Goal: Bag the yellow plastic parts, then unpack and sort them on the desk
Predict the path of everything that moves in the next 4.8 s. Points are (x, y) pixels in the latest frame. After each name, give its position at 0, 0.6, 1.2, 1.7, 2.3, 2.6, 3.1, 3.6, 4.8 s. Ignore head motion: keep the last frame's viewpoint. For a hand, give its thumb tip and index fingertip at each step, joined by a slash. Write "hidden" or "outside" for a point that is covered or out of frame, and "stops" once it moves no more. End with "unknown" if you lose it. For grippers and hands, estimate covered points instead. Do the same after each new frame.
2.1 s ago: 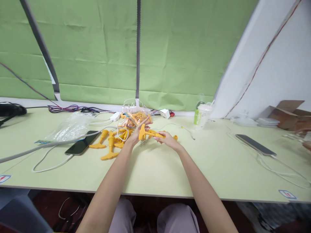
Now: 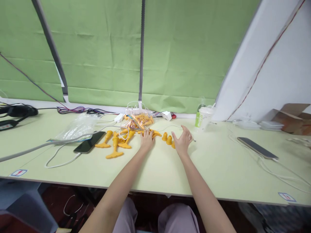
yellow T-shaped plastic part: (125, 143) (125, 143) (125, 143) (125, 143) (125, 143) (125, 143) (123, 141) (160, 141) (163, 131)
yellow plastic handle: (182, 141) (184, 138) (186, 137) (185, 135) (180, 132) (180, 132) hidden hidden hidden
yellow plastic T-shaped head: (141, 133) (151, 131) (153, 128) (157, 130) (155, 129) (158, 128) (153, 130) hidden hidden
yellow plastic T-shaped head: (156, 134) (161, 131) (164, 128) (162, 128) (162, 128) (162, 128) (162, 128) hidden hidden
yellow plastic handle: (165, 137) (166, 134) (169, 131) (166, 130) (166, 130) (166, 130) (166, 130) hidden hidden
yellow plastic handle: (169, 140) (170, 136) (173, 133) (177, 130) stops
yellow plastic handle: (173, 144) hidden hidden (178, 133) (175, 132) (176, 131) (178, 132) (182, 133) (182, 133)
left hand: (154, 137)/(153, 131) (160, 136)/(161, 130) (161, 133)/(162, 127) (157, 132)/(155, 126) (158, 132)/(156, 127) (156, 128)/(156, 125) (131, 142)/(133, 137) (160, 142)/(166, 136) (157, 130)/(156, 134)
right hand: (174, 132)/(180, 126) (168, 136)/(167, 129) (171, 131)/(170, 125) (177, 134)/(191, 127) (173, 133)/(185, 124) (176, 131)/(186, 124) (171, 138)/(172, 129) (166, 136)/(163, 130) (170, 133)/(168, 132)

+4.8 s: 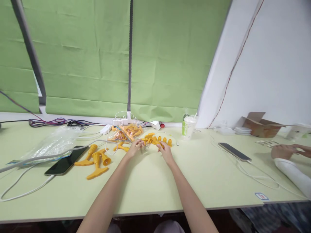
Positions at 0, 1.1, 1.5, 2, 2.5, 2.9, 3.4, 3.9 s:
left hand: (145, 141)/(144, 145) (145, 142)/(143, 142) (145, 139)/(144, 134) (141, 144)/(146, 137) (141, 139)/(142, 136) (137, 135)/(137, 134) (147, 135)/(146, 134) (134, 148)/(135, 143)
right hand: (158, 144)/(156, 142) (154, 146)/(154, 144) (153, 146)/(154, 144) (154, 147)/(153, 146) (153, 149)/(154, 145) (154, 148)/(154, 146) (161, 145)/(162, 143) (162, 145)/(163, 143)

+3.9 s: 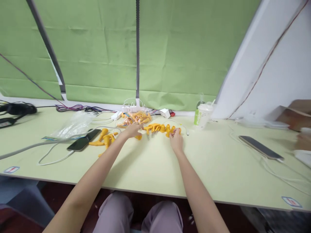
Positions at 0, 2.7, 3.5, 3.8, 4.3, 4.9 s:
yellow T-shaped plastic part: (112, 138) (112, 138) (112, 138) (112, 138) (108, 137) (154, 133)
left hand: (142, 135)/(143, 130) (149, 114)/(146, 120) (151, 120)/(149, 120) (147, 124)/(146, 121) (116, 150)/(122, 146) (146, 138)/(151, 136)
right hand: (171, 134)/(172, 131) (177, 128)/(179, 126) (172, 136)/(173, 130) (173, 135)/(175, 129) (177, 133)/(176, 130) (161, 132)/(158, 133)

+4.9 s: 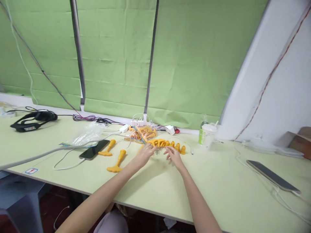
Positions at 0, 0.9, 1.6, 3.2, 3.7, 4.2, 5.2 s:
yellow T-shaped plastic part: (159, 148) (165, 155) (166, 151) (162, 148) hidden hidden hidden
left hand: (151, 153)/(156, 152) (153, 145)/(161, 142) (159, 145)/(155, 154) (153, 139)/(150, 146) (148, 126)/(147, 131) (157, 134)/(154, 139) (121, 166)/(123, 162)
right hand: (166, 149)/(163, 150) (168, 154)/(168, 156) (168, 156)/(169, 153) (167, 155)/(167, 151) (187, 148)/(189, 148) (180, 155)/(184, 150) (178, 154)/(177, 150)

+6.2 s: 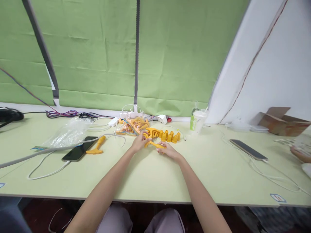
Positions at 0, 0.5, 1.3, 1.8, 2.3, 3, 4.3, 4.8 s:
yellow T-shaped plastic part: (153, 144) (154, 141) (162, 140) hidden hidden hidden hidden hidden
left hand: (151, 138)/(149, 136) (151, 139)/(151, 139) (145, 130)/(145, 137) unknown
right hand: (157, 149)/(157, 147) (157, 147)/(157, 144) (163, 142)/(164, 139) (181, 136)/(183, 135) (179, 140)/(181, 138) (175, 141)/(176, 133) (179, 142)/(179, 139) (178, 143)/(179, 139)

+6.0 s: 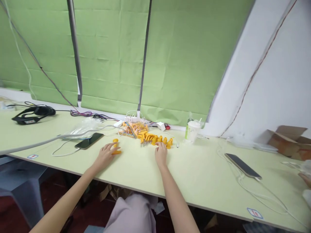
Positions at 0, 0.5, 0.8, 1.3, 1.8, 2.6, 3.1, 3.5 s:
yellow T-shaped plastic part: (116, 147) (133, 153) (134, 155) (135, 152) (153, 141) (158, 143) stops
left hand: (114, 154)/(119, 149) (135, 162)/(139, 159) (139, 165)/(142, 161) (140, 159)/(145, 160) (146, 134)/(150, 133) (148, 141)/(152, 135) (150, 141)/(147, 146) (148, 139)/(151, 137)
right hand: (159, 148)/(155, 144) (154, 153)/(149, 151) (150, 155)/(146, 154) (152, 156)/(149, 153) (157, 144)/(158, 145) (166, 145)/(165, 147) stops

